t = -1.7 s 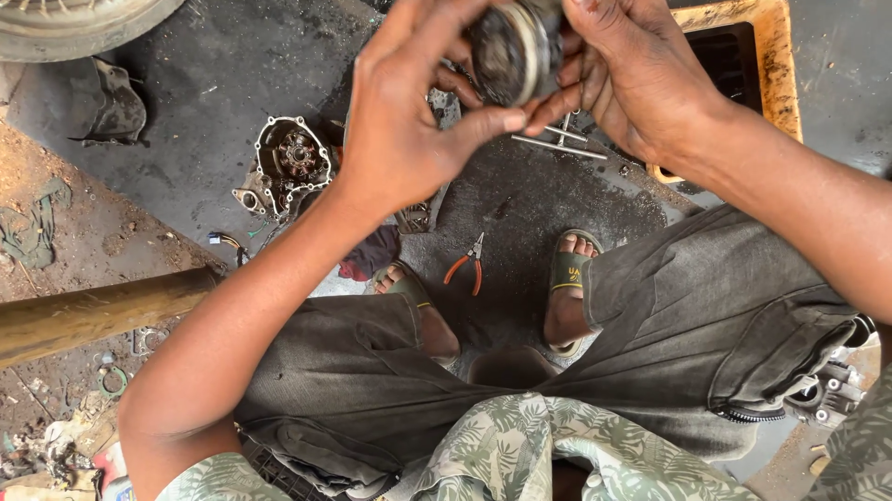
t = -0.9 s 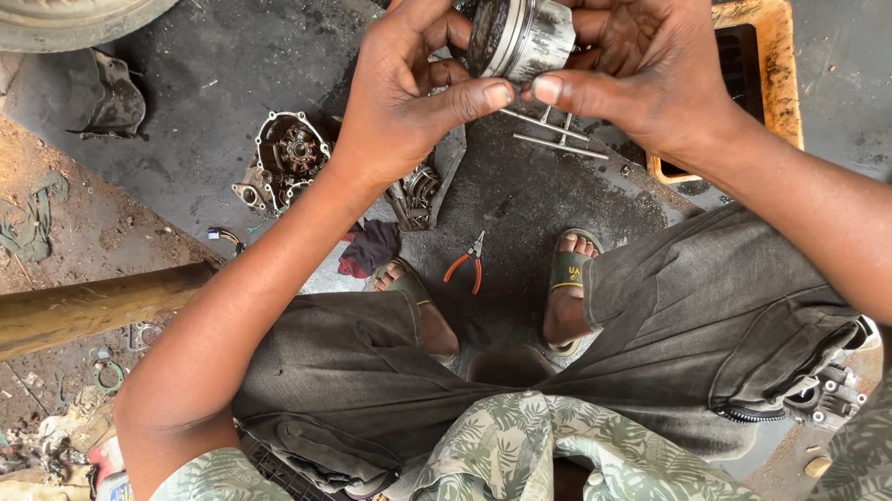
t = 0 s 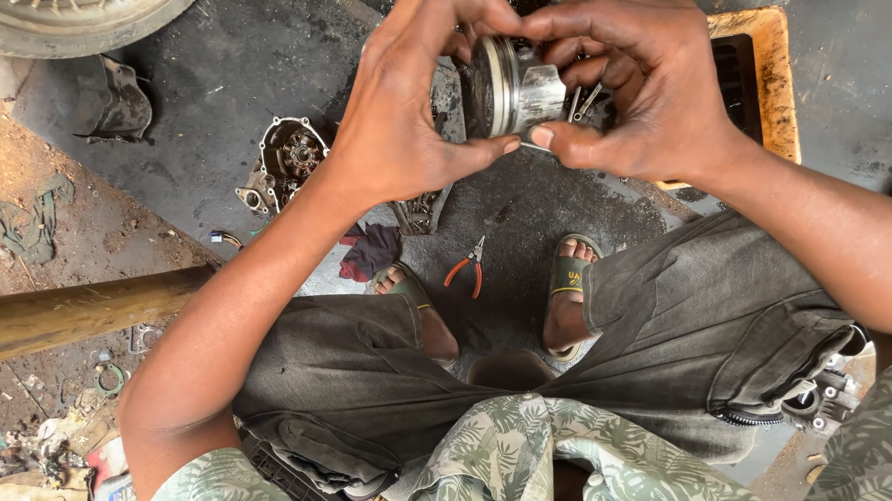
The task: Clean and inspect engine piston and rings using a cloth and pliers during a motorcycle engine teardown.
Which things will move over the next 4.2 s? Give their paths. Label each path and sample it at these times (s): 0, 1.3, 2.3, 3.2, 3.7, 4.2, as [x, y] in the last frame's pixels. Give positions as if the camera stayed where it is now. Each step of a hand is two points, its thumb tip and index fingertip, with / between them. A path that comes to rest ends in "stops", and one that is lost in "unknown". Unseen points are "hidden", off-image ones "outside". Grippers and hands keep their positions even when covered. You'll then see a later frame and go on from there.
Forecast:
metal engine piston with rings: [513, 88] [504, 101] [506, 108] [506, 99] [503, 90] [505, 91]
left hand: [516, 142]/[503, 22] [511, 145]/[501, 49] [517, 153]/[507, 58] [515, 146]/[510, 46] [502, 132]/[508, 40] [508, 143]/[514, 30]
right hand: [543, 127]/[536, 24] [554, 114]/[539, 48] [555, 113]/[553, 73] [571, 106]/[559, 64] [564, 92]/[561, 60] [557, 99]/[556, 57]

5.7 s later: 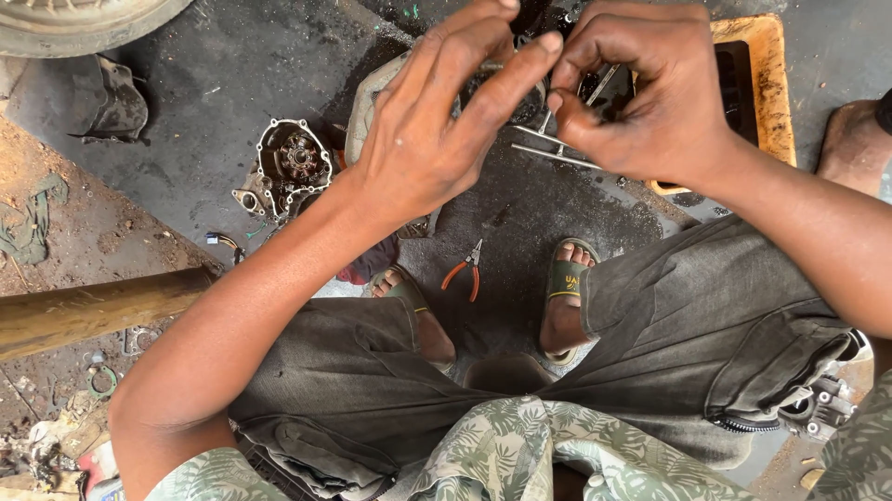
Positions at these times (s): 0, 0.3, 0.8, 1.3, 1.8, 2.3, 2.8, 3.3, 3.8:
metal engine piston with rings: [521, 86] [512, 83] [504, 96] [497, 81] [499, 89] [500, 86] [475, 78] [488, 87] [499, 95]
left hand: [479, 85]/[544, 50] [489, 86]/[549, 73] [519, 148]/[513, 49] [520, 101]/[494, 43] [516, 101]/[504, 54] [520, 102]/[510, 53] [496, 106]/[481, 44] [514, 113]/[493, 42] [530, 131]/[510, 23]
right hand: [560, 88]/[576, 89] [562, 94]/[577, 93] [565, 96]/[585, 91] [560, 97]/[562, 83] [543, 95]/[576, 88] [540, 90]/[572, 83] [563, 91]/[589, 92] [545, 94]/[551, 75] [547, 78]/[566, 78]

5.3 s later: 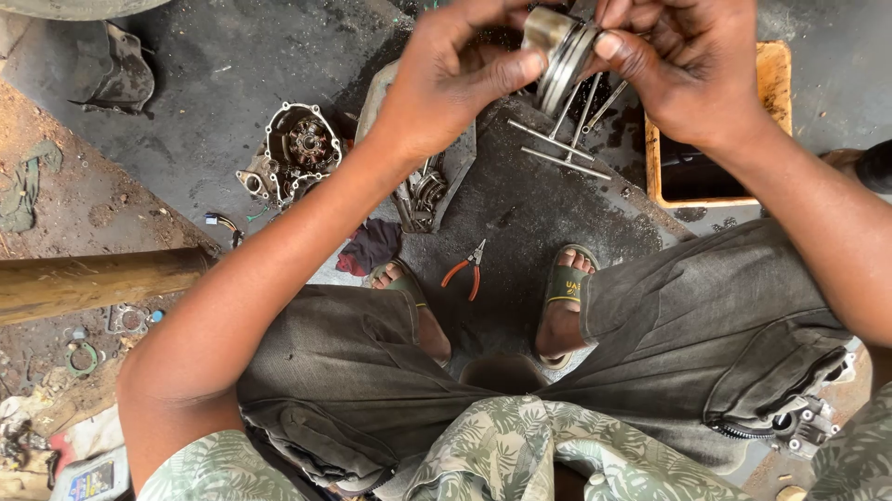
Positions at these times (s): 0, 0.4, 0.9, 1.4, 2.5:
metal engine piston with rings: [560, 58] [536, 64] [511, 80] [460, 103] [439, 86]
left hand: [539, 69]/[550, 24] [519, 57]/[537, 9] [504, 60]/[508, 35] [455, 77]/[459, 63] [427, 47]/[433, 46]
right hand: [597, 40]/[604, 25] [577, 46]/[582, 38] [554, 53]/[548, 47] [500, 77]/[489, 68] [553, 49]/[561, 2]

